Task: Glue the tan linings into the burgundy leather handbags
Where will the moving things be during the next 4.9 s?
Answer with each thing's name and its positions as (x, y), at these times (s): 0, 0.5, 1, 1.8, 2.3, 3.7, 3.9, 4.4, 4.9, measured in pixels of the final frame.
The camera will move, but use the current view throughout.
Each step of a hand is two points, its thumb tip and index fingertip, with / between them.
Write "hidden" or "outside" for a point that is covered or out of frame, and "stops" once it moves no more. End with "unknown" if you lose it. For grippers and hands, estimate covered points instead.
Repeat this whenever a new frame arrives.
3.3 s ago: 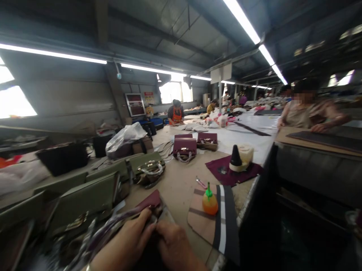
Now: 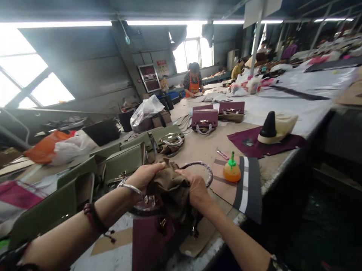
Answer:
burgundy leather handbag with tan lining: (161, 226) (165, 221) (165, 217) (166, 216) (162, 219) (169, 211) (169, 210) (171, 213) (169, 199)
left hand: (166, 164)/(170, 170) (172, 193)/(178, 162) (185, 191)/(185, 186) (186, 194)/(190, 185) (186, 193)/(188, 190) (181, 184)/(190, 178) (184, 186)/(185, 186) (184, 194)/(193, 192) (188, 200)/(190, 194)
right hand: (177, 181)/(170, 173) (179, 179)/(174, 179) (178, 184)/(179, 180) (195, 187)/(190, 183) (204, 225)/(207, 221) (198, 190)/(194, 180) (210, 200)/(206, 192) (199, 195)/(191, 187) (200, 202)/(191, 191)

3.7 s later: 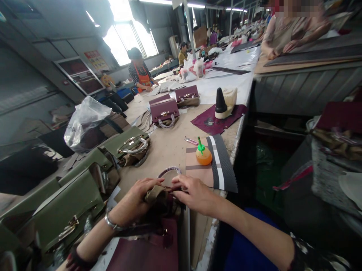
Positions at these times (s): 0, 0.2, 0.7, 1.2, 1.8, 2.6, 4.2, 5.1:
burgundy leather handbag with tan lining: (148, 239) (147, 239) (151, 242) (147, 220) (153, 215) (152, 238) (170, 215) (171, 213)
amber glue bottle with green nozzle: (203, 155) (203, 155) (203, 155) (203, 155) (203, 155) (203, 155) hidden (231, 168)
left hand: (155, 196)/(164, 183) (160, 197)/(161, 196) (161, 207)/(171, 199) (169, 210)/(169, 202) (161, 213)/(166, 204) (156, 209)/(160, 202) (179, 176)/(181, 166) (183, 173)/(186, 164)
right hand: (176, 193)/(169, 184) (192, 196)/(186, 190) (179, 197)/(168, 193) (183, 201)/(170, 195) (179, 201)/(169, 200) (203, 164)/(210, 145) unknown

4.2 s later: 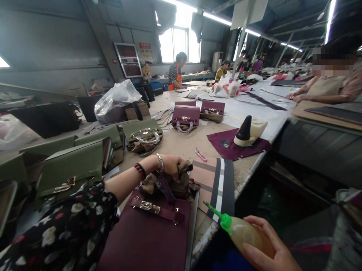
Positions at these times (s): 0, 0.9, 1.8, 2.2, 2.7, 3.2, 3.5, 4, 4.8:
burgundy leather handbag with tan lining: (156, 222) (157, 221) (158, 219) (158, 219) (157, 222) (154, 229) (152, 232) (147, 236) (149, 214)
amber glue bottle with green nozzle: hidden (235, 204) (236, 198) (236, 200) (237, 205) (236, 217) (238, 229) (233, 250) (225, 226)
left hand: (178, 187)/(184, 177) (183, 185)/(189, 177) (183, 185)/(187, 177) (183, 185)/(188, 177) (182, 186)/(188, 177) (179, 185)/(184, 175) (177, 186)/(183, 175) (173, 186)/(181, 174) (162, 177)/(169, 172)

